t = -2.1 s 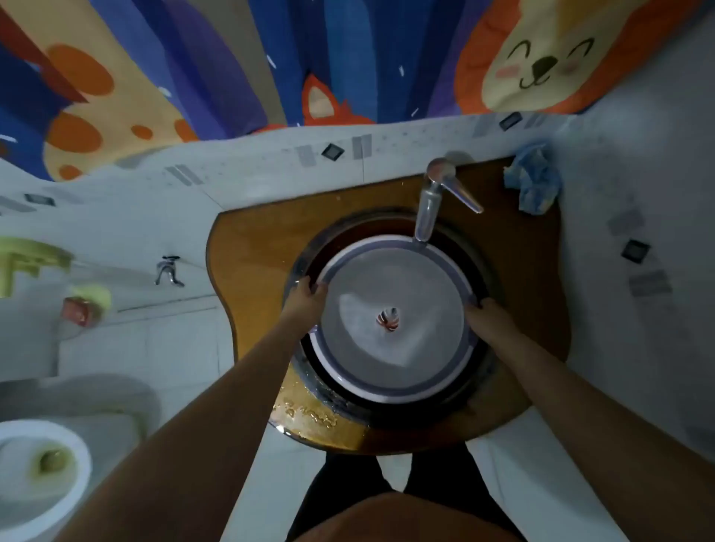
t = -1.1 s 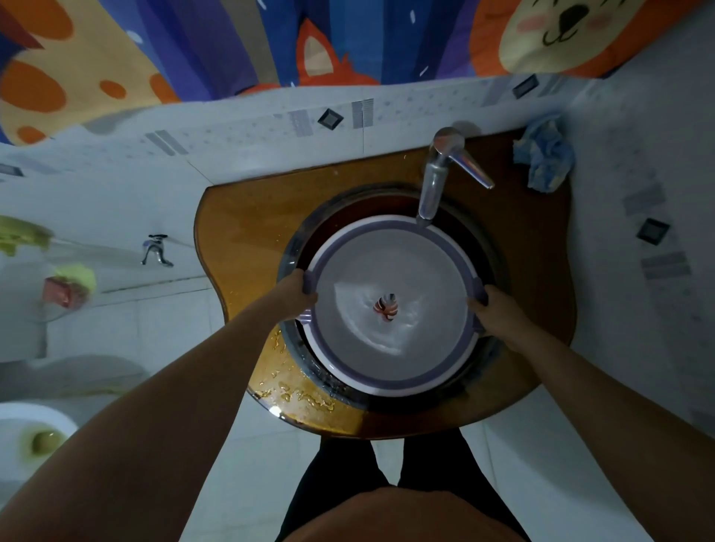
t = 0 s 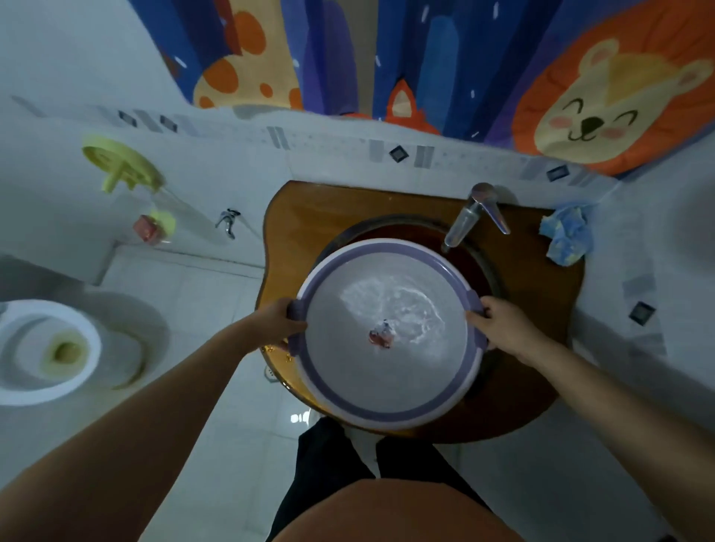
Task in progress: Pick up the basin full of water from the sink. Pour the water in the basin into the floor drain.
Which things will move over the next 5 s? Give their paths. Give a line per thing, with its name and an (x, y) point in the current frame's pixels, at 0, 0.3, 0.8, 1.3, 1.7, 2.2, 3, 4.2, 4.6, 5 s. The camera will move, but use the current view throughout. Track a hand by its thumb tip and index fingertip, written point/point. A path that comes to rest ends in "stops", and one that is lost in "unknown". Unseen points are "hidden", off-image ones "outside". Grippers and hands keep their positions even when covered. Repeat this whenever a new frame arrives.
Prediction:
white plastic basin with purple rim: (388, 333) (350, 333) (228, 349) (139, 343) (148, 321) (175, 321) (244, 336) (259, 333) stops
left hand: (306, 326)/(305, 317) (255, 348)/(252, 337) (133, 378)/(133, 370) (44, 382)/(50, 375) (68, 367)/(73, 360) (113, 350)/(114, 345) (209, 352)/(208, 351) (224, 343)/(223, 343) stops
right hand: (467, 313)/(468, 318) (421, 293)/(424, 297) (296, 298)/(308, 303) (199, 292)/(219, 296) (195, 272)/(211, 276) (217, 287)/(229, 288) (272, 319)/(279, 317) (282, 315)/(289, 313) stops

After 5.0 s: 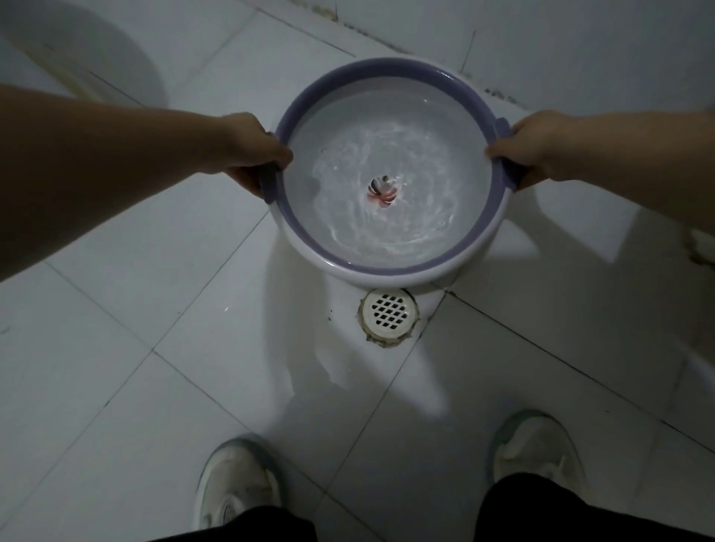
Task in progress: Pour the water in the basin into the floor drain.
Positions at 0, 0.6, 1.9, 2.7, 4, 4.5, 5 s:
left hand: (283, 169)/(275, 169) (288, 169)/(280, 169) (294, 181)/(284, 178) (291, 184)/(283, 182) (287, 189)/(282, 188) stops
right hand: (486, 151)/(499, 158) (491, 154)/(505, 160) (488, 160)/(501, 165) (490, 164)/(502, 168) (494, 167)/(502, 172) (485, 163)/(498, 165) (491, 169)/(502, 172)

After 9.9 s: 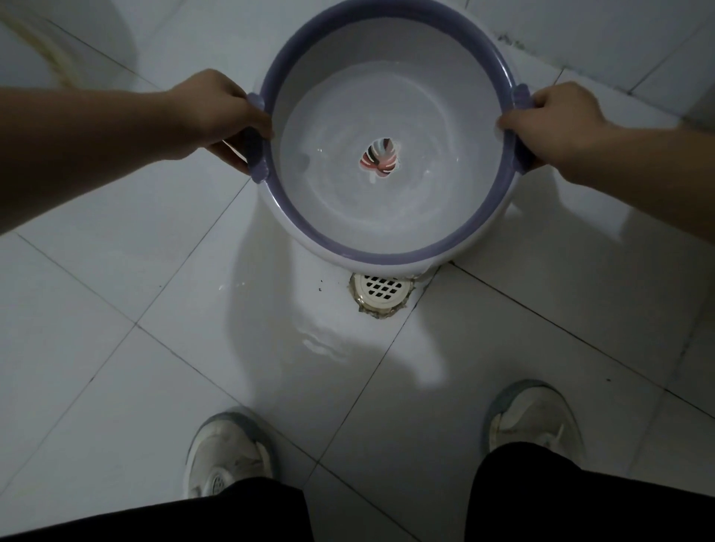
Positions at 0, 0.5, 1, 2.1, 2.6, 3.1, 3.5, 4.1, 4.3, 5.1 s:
white plastic basin with purple rim: (388, 133) (388, 132) (389, 132) (397, 143) (399, 131) (396, 125) (391, 112) (391, 112) (390, 112) (391, 94)
left hand: (269, 134)/(264, 133) (269, 134)/(266, 132) (273, 128)/(269, 126) (266, 101)/(280, 131) (264, 92)/(279, 119) (255, 83)/(273, 111) (247, 69)/(265, 98) (241, 65)/(263, 97) (239, 64)/(258, 99) (232, 45)/(251, 87)
right hand: (502, 114)/(510, 132) (499, 110)/(507, 128) (500, 113)/(511, 132) (522, 102)/(528, 145) (531, 84)/(541, 133) (527, 75)/(540, 124) (527, 63)/(537, 117) (530, 58)/(542, 115) (531, 59)/(543, 115) (544, 41)/(560, 107)

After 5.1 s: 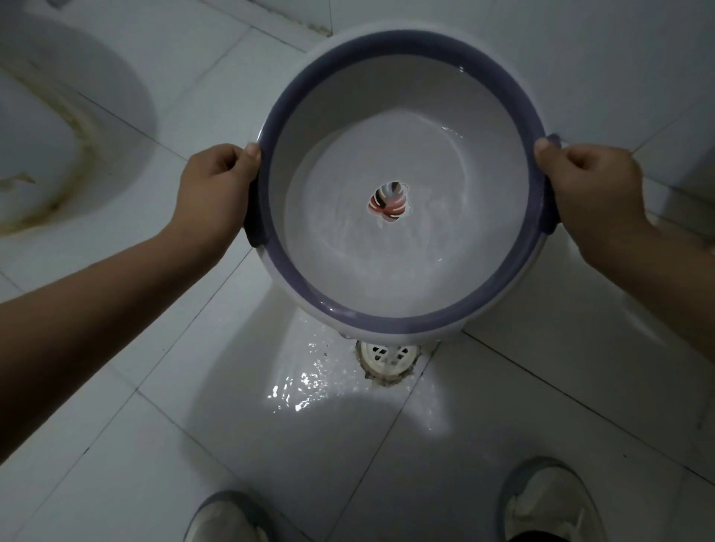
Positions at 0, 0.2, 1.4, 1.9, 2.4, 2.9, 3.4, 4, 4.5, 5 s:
white plastic basin with purple rim: (399, 181) (399, 175) (394, 178) (395, 184) (394, 182) (395, 170) (397, 168) (392, 161) (391, 158) (391, 168)
left hand: (252, 140)/(267, 173) (247, 133)/(265, 164) (243, 138)/(261, 171) (246, 147)/(261, 178) (246, 151)/(262, 181) (238, 145)/(256, 175) (239, 145)/(256, 174) (224, 145)/(246, 171) (223, 152)/(245, 176) (229, 164)/(246, 188)

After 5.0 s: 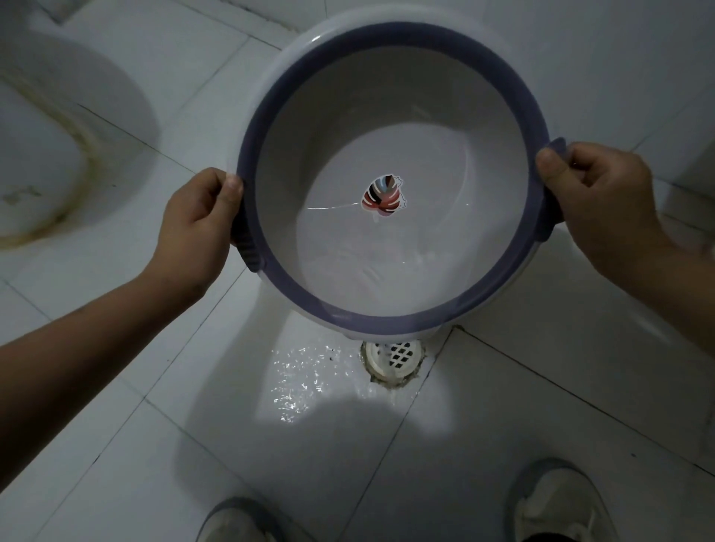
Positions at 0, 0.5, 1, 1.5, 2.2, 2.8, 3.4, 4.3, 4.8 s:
white plastic basin with purple rim: (391, 174) (388, 183) (389, 183) (388, 192) (390, 197) (395, 201) (402, 210) (411, 228) hidden
left hand: (231, 175)/(248, 198) (235, 185)/(249, 209) (235, 187)/(249, 211) (237, 197)/(244, 222) (240, 200)/(242, 225) (248, 209)/(233, 234) (251, 217)/(232, 232) (245, 267)/(273, 257) unknown
right hand: (542, 151)/(555, 196) (533, 163)/(553, 204) (533, 166)/(552, 205) (531, 186)/(537, 213) (538, 209)/(530, 216) (543, 228)/(542, 230) (539, 264)/(565, 264) (553, 307)/(563, 297) unknown

